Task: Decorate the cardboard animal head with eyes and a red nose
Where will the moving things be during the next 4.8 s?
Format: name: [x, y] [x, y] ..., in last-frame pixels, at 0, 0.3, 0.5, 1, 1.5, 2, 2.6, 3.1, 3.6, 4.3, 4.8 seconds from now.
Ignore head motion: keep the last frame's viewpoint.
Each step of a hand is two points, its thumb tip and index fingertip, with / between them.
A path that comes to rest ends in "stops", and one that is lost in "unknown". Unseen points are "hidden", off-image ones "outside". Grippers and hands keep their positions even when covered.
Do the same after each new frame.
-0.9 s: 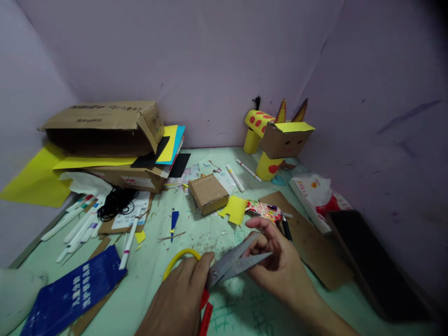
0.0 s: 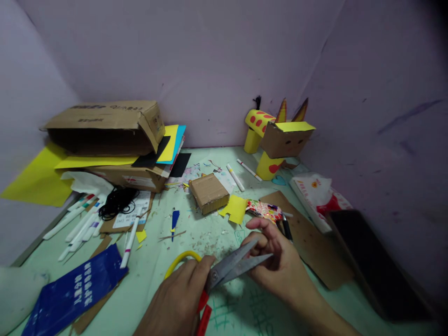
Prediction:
scissors with red and yellow handles: [214, 276] [213, 277] [212, 277] [211, 276] [211, 276] [210, 275] [195, 261] [202, 265] [199, 262] [218, 270] [218, 273]
small yellow paper circle: hidden hidden hidden hidden hidden hidden [229, 282] [222, 293] [224, 278] hidden hidden
left hand: [190, 289]/[213, 259] [189, 290]/[211, 262] [188, 289]/[210, 261] [191, 290]/[213, 262] [190, 290]/[211, 262] [188, 288]/[210, 263] [218, 288]/[207, 265] [211, 292]/[212, 270] [212, 276]/[210, 264] [197, 291]/[216, 251] [195, 288]/[215, 255]
right hand: [241, 268]/[248, 231] [240, 268]/[243, 230] [241, 269]/[243, 230] [238, 268]/[241, 228] [234, 269]/[241, 230] [244, 266]/[244, 227] [228, 295]/[224, 244] [221, 297]/[219, 249] [223, 282]/[227, 242] [237, 259]/[248, 230] [241, 267]/[247, 231]

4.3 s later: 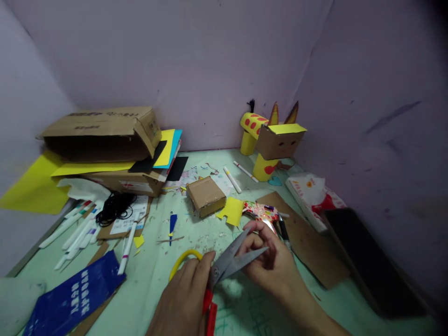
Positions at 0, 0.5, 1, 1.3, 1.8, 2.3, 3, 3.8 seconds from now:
scissors with red and yellow handles: [215, 273] [215, 276] [214, 277] [214, 277] [212, 278] [209, 278] [142, 255] [130, 249]
small yellow paper circle: hidden hidden hidden hidden hidden hidden [238, 250] [249, 239]
left hand: [196, 295]/[214, 254] [193, 292]/[213, 258] [191, 289]/[213, 259] [188, 290]/[212, 259] [188, 291]/[211, 259] [187, 293]/[208, 261] [135, 262]/[138, 249] [205, 208]/[197, 176]
right hand: [233, 261]/[244, 232] [237, 269]/[243, 233] [238, 272]/[242, 235] [242, 276]/[243, 233] [243, 276]/[241, 232] [242, 273]/[240, 231] [237, 252]/[239, 243] [247, 238]/[252, 237]

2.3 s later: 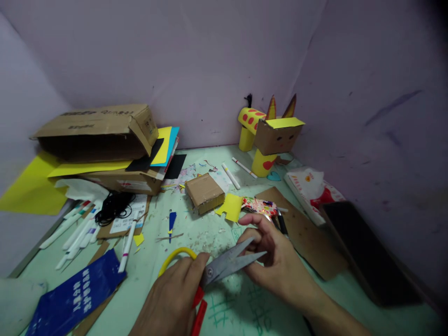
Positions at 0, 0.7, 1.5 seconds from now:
scissors with red and yellow handles: [209, 273] [142, 252] [128, 247]
small yellow paper circle: hidden [236, 246] [248, 234]
left hand: [187, 288]/[208, 257] [135, 260]/[138, 247] [204, 205]/[195, 173]
right hand: [241, 267]/[238, 227] [235, 247]/[237, 238] [245, 233]/[250, 232]

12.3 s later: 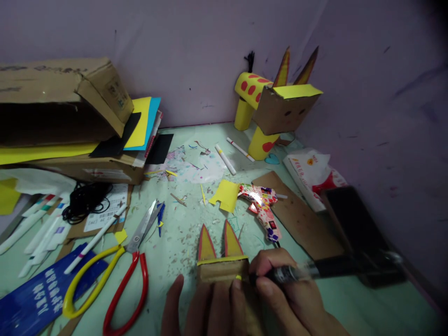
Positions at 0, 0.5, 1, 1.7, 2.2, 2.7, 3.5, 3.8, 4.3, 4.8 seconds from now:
small yellow paper circle: [238, 277] [238, 277] [238, 278] [238, 280] [239, 281] [238, 281] [239, 285] stops
cardboard animal head with blank face: hidden hidden [232, 280] [234, 319] [232, 316] [232, 319] [232, 320] [231, 320] stops
black pen: [315, 270] [320, 291] [312, 292] [317, 294] [318, 296] [318, 299] outside outside outside outside
right hand: [259, 275]/[253, 277] [256, 266]/[256, 256] [248, 271]/[250, 252] [245, 267]/[253, 253] [243, 265]/[254, 253] [243, 267]/[256, 250] [280, 302]/[273, 299] [263, 303]/[258, 319] [253, 303]/[249, 317] [258, 303]/[253, 323]

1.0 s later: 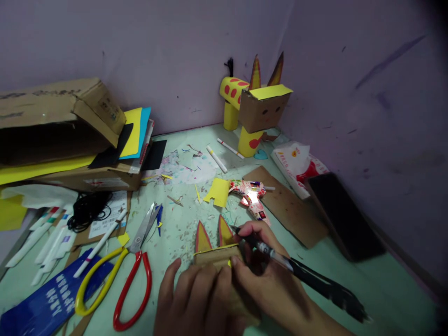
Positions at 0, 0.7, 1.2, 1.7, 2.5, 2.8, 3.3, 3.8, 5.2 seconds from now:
cardboard animal head with blank face: [224, 265] [227, 297] [225, 296] [224, 297] [224, 297] [223, 297] [220, 299] [220, 298] [223, 297]
black pen: [293, 267] [295, 267] [296, 269] [297, 272] [321, 298] [309, 312] [296, 314] [301, 310] [310, 297]
left hand: [222, 303]/[229, 279] [231, 261]/[236, 256] [232, 263]/[233, 255] [227, 261]/[222, 252] [216, 261]/[221, 256] [216, 262]/[221, 257] [218, 264]/[220, 259] [217, 262]/[221, 259] [217, 260]/[222, 257]
right hand: [239, 257]/[239, 239] [235, 253]/[242, 240] [234, 252]/[243, 240] [235, 254]/[245, 238] [264, 278]/[258, 275] [250, 281]/[245, 293] [243, 282]/[238, 293] [246, 282]/[243, 298] [254, 274]/[248, 283]

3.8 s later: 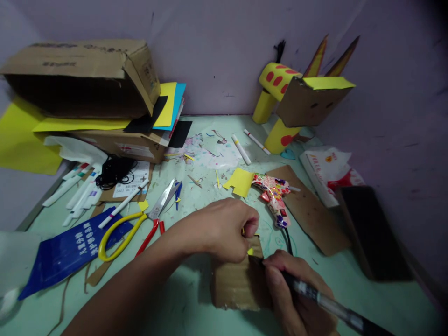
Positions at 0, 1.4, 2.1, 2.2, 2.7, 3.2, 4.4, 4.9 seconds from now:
small yellow paper circle: [250, 251] [250, 251] [251, 249] [251, 249] [251, 249] hidden [226, 220] [227, 217]
cardboard animal head with blank face: [239, 275] [242, 274] [243, 275] [243, 273] [247, 266] [237, 269] [215, 221] [211, 218]
black pen: [328, 305] [341, 296] [344, 293] [345, 294] [337, 295] [290, 286] [315, 243] [263, 261]
left hand: [238, 243]/[244, 241] [237, 241]/[245, 239] [238, 240]/[247, 239] [235, 240]/[249, 238] [227, 267]/[242, 262] [245, 310]/[238, 239] [200, 238]/[193, 198] [202, 235]/[193, 197]
right hand: [266, 267]/[261, 281] [275, 262]/[269, 269] [287, 259]/[280, 252] [288, 258]/[279, 250] [281, 258]/[274, 246] [258, 266]/[266, 276] [290, 217]/[283, 203] [239, 230]/[237, 228]

